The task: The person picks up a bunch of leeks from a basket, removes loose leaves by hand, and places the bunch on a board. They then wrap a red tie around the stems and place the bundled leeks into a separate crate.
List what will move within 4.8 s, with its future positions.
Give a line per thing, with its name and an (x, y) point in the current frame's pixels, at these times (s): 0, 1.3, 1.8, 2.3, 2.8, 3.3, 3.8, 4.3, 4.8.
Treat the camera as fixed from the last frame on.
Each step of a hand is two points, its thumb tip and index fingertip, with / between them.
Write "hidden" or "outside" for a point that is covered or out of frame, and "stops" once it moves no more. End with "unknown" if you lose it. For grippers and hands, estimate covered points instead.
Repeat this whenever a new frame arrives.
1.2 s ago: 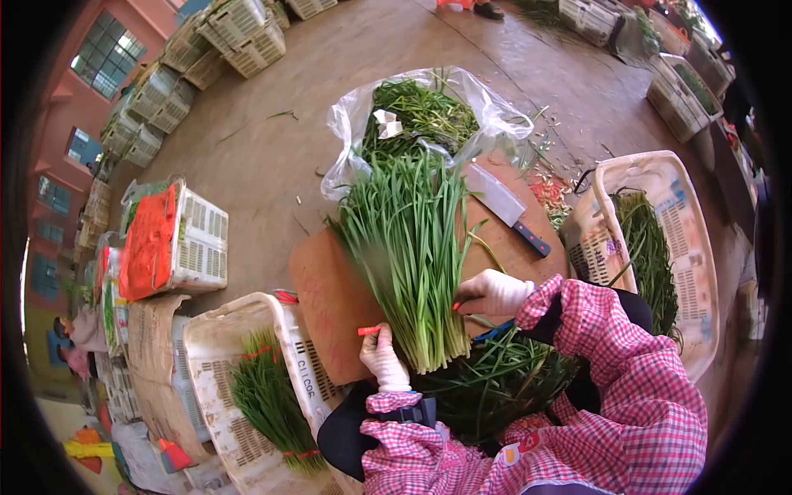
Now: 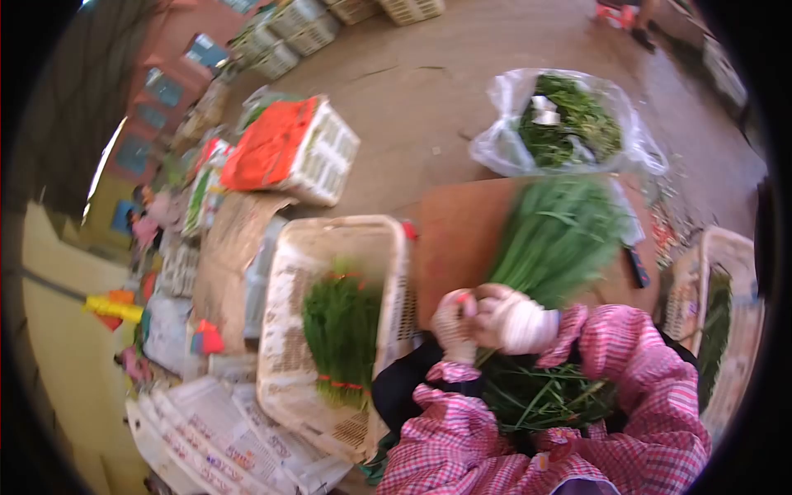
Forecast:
bunch of green leeks: (544, 254) (559, 243) (547, 237) (583, 229) (589, 229) (589, 237) (582, 261) (574, 261) (575, 222)
red tie: (464, 301) (504, 293) (505, 301) (512, 308) (520, 316) (528, 325) (520, 323) (519, 317) (517, 315)
left hand: (462, 297)/(468, 294) (494, 292)/(492, 287) (495, 294)/(491, 290) (502, 297)/(498, 295) (520, 323)/(513, 325) (515, 316)/(512, 312) (516, 312)/(513, 308) (512, 308)/(510, 312) (540, 313)/(535, 305)
right hand: (484, 337)/(475, 332) (499, 287)/(501, 280) (493, 288)/(495, 279) (492, 290)/(489, 285) (475, 295)/(473, 292) (476, 282)/(472, 274) (506, 349)/(520, 345) (530, 319)/(537, 318) (490, 311)/(496, 304)

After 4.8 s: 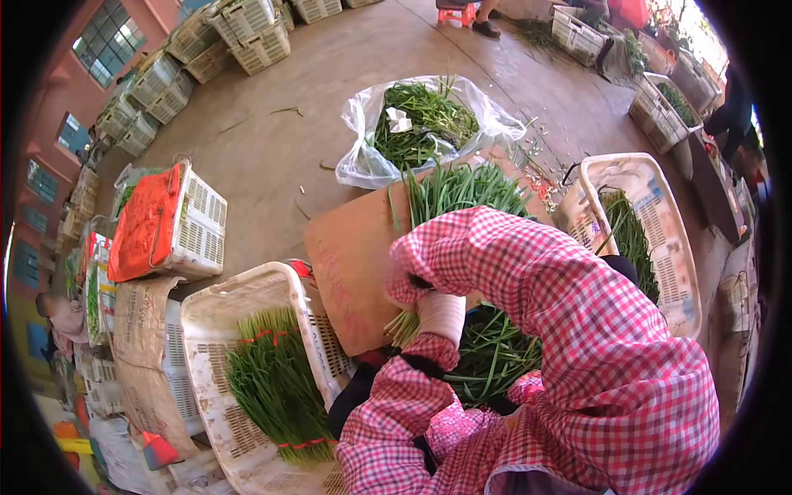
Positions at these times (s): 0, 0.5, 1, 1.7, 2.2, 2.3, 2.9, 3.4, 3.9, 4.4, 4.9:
bunch of green leeks: (455, 202) (456, 232) (465, 226) (475, 220) (465, 236) (467, 242) (428, 117) (427, 182) (418, 193) (425, 188) (423, 202)
red tie: (435, 301) (432, 299) (439, 304) (448, 306) (445, 311) (452, 318) (485, 301) (464, 292) (470, 291) (486, 294) (482, 296)
left hand: (456, 292)/(448, 288) (418, 306)/(412, 294) (420, 310)/(414, 308) (427, 303)/(419, 299) (438, 272)/(422, 272) (446, 278)/(434, 284) (431, 267)/(424, 243) (453, 278)/(439, 253) (449, 270)/(420, 244) (466, 277)/(435, 247) (464, 282)/(423, 257)
right hand: (409, 310)/(411, 302) (448, 304)/(446, 280) (447, 303)/(450, 295) (426, 291)/(423, 283) (478, 274)/(471, 277) (475, 280)/(470, 281) (506, 265)/(496, 215) (480, 267)/(471, 233) (548, 258)/(546, 236) (564, 225)/(565, 206) (704, 239)/(670, 243)

